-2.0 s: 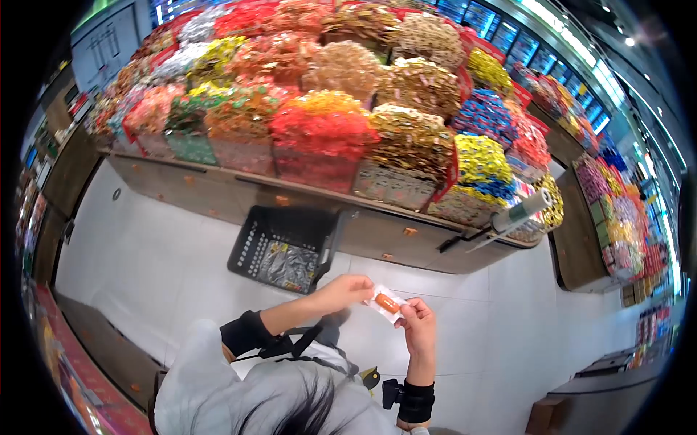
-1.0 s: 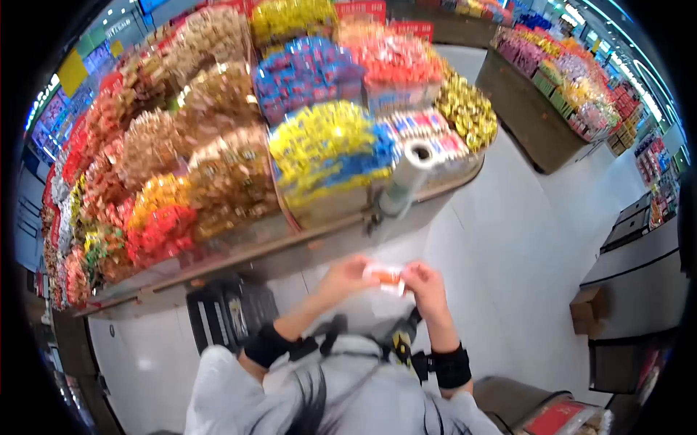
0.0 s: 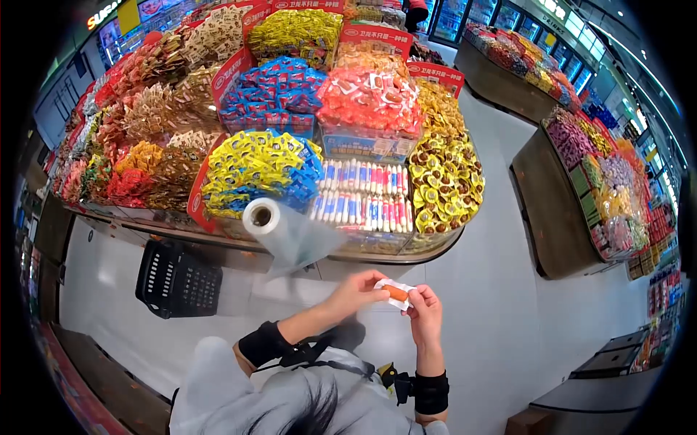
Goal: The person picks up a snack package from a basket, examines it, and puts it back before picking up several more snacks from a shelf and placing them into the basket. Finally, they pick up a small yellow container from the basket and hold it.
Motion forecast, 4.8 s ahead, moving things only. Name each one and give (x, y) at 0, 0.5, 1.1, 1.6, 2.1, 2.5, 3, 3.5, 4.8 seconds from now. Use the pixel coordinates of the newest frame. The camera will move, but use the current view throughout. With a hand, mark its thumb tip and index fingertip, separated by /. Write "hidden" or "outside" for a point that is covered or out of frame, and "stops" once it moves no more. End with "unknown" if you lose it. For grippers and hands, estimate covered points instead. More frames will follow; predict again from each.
white-edged sausage snack packet: (395, 294) (421, 208) (344, 53) (334, 65) hidden hidden hidden hidden hidden
left hand: (387, 294)/(391, 285) (416, 209)/(413, 201) (342, 58)/(329, 56) (334, 60)/(327, 57) (330, 68)/(324, 66) (331, 64)/(325, 63) (332, 64)/(330, 58) (399, 81)/(394, 73) (266, 420)/(256, 417)
right hand: (413, 291)/(411, 292) (452, 219)/(444, 218) (457, 171)/(450, 172) (460, 165)/(454, 166) (454, 163)/(447, 164) (455, 163)/(449, 165) (461, 167)/(454, 169) (457, 173)/(451, 176) (296, 345)/(292, 349)

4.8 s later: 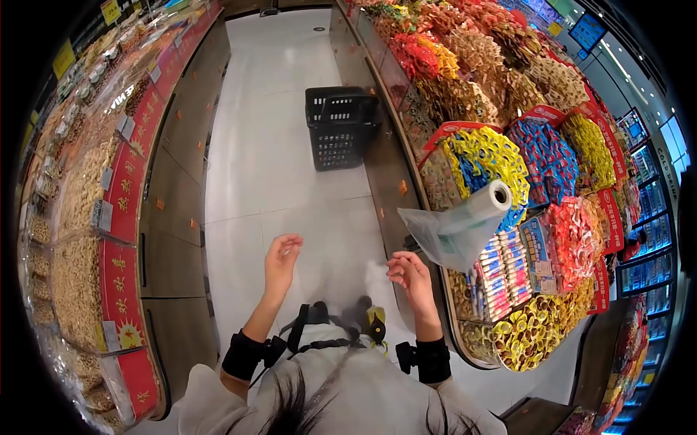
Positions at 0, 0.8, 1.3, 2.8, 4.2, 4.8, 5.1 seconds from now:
left hand: (298, 248)/(297, 237) (230, 122)/(231, 120) (239, 75)/(242, 75) (295, 36)/(298, 37) (324, 54)/(326, 56) (331, 70)/(332, 71) (331, 78)/(333, 80)
right hand: (404, 259)/(396, 257) (316, 110)/(311, 113) (300, 78)/(297, 80) (331, 64)/(330, 66) (333, 104)/(333, 106) (328, 123)/(330, 124) (321, 133)/(322, 134)

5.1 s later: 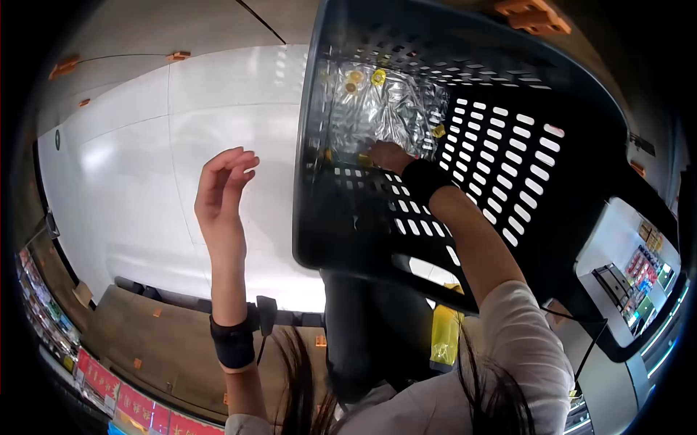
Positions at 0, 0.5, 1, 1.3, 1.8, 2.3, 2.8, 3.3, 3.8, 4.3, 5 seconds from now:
brown egg snack in yellow wrapper: (365, 160) (375, 157) (393, 151) (412, 146) hidden hidden hidden hidden hidden hidden hidden
left hand: (237, 170)/(241, 149) (240, 159)/(243, 146) (177, 264)/(179, 236) outside unknown
right hand: (368, 157)/(367, 153) (355, 163)/(356, 159) (379, 120)/(374, 116) (416, 147)/(415, 137) unknown

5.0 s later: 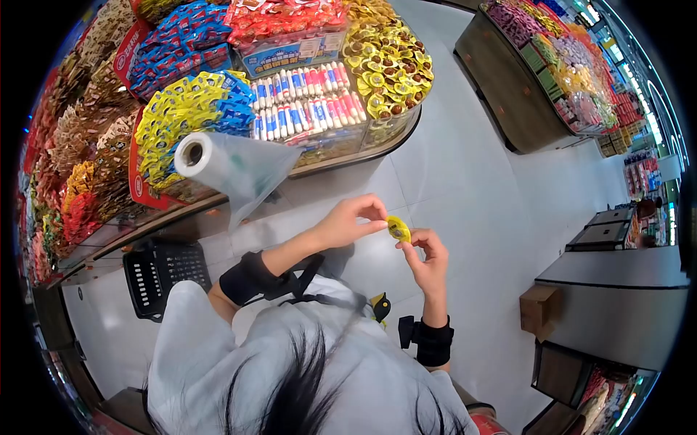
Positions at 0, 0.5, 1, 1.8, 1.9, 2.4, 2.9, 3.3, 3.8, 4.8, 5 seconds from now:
brown egg snack in yellow wrapper: (399, 228) (432, 128) (429, 91) (388, 34) (385, 37) (378, 31) hidden hidden hidden hidden hidden
left hand: (385, 226)/(385, 217) (430, 131)/(432, 120) (429, 92)/(428, 85) (389, 36)/(383, 31) (387, 39)/(380, 34) (387, 32)/(379, 31) (398, 73)/(390, 72) (390, 143)/(383, 144) (380, 289)/(371, 293) (270, 388)/(264, 390) (244, 403)/(240, 405)
right hand: (403, 245)/(408, 241) (442, 134)/(445, 135) (437, 96)/(439, 95) (465, 61)/(461, 60) (464, 60)/(460, 59) (462, 58)/(458, 58) (441, 68)/(436, 67) (421, 95)/(417, 100) (407, 206)/(403, 211) (239, 337)/(239, 335) (220, 352)/(221, 349)

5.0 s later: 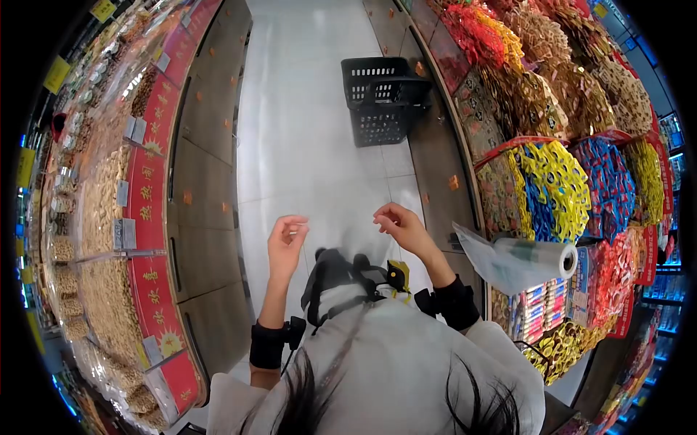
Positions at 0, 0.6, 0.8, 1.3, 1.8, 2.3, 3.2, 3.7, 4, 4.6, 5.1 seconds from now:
left hand: (306, 227)/(302, 220) (244, 97)/(243, 93) (241, 75)/(241, 71) (272, 34)/(273, 32) (318, 9)/(321, 8) (347, 6)/(350, 7) (350, 16)/(351, 18) (356, 30)/(358, 31) (364, 36)/(366, 36) (367, 48)/(369, 49) (366, 52)/(368, 53)
right hand: (379, 220)/(378, 218) (299, 97)/(301, 100) (290, 77)/(292, 80) (317, 42)/(318, 45) (347, 40)/(347, 42) (356, 46)/(356, 49) (358, 49)/(358, 52) (376, 78)/(376, 80) (370, 93)/(372, 95) (360, 114)/(363, 116) (356, 124)/(357, 126)

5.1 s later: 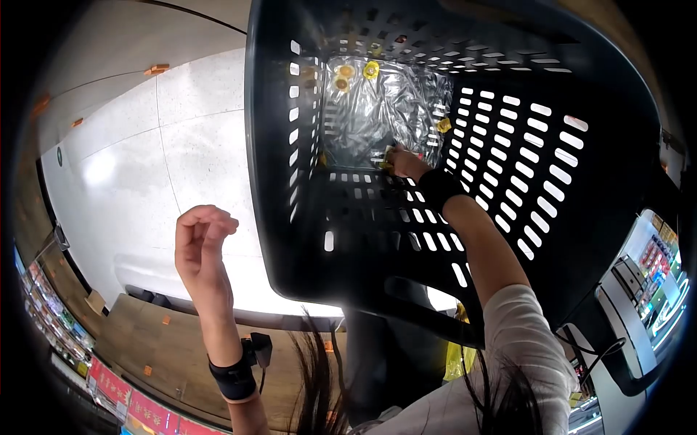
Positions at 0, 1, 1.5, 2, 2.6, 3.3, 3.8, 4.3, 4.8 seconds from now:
golden egg snack in yellow wrapper: hidden hidden (369, 148) (400, 153) hidden hidden hidden hidden hidden
left hand: (213, 224)/(216, 210) (220, 227)/(215, 212) (175, 298)/(172, 281) unknown
right hand: (391, 167)/(389, 161) (375, 172)/(376, 165) (371, 152)/(375, 144) (403, 178)/(408, 152) unknown

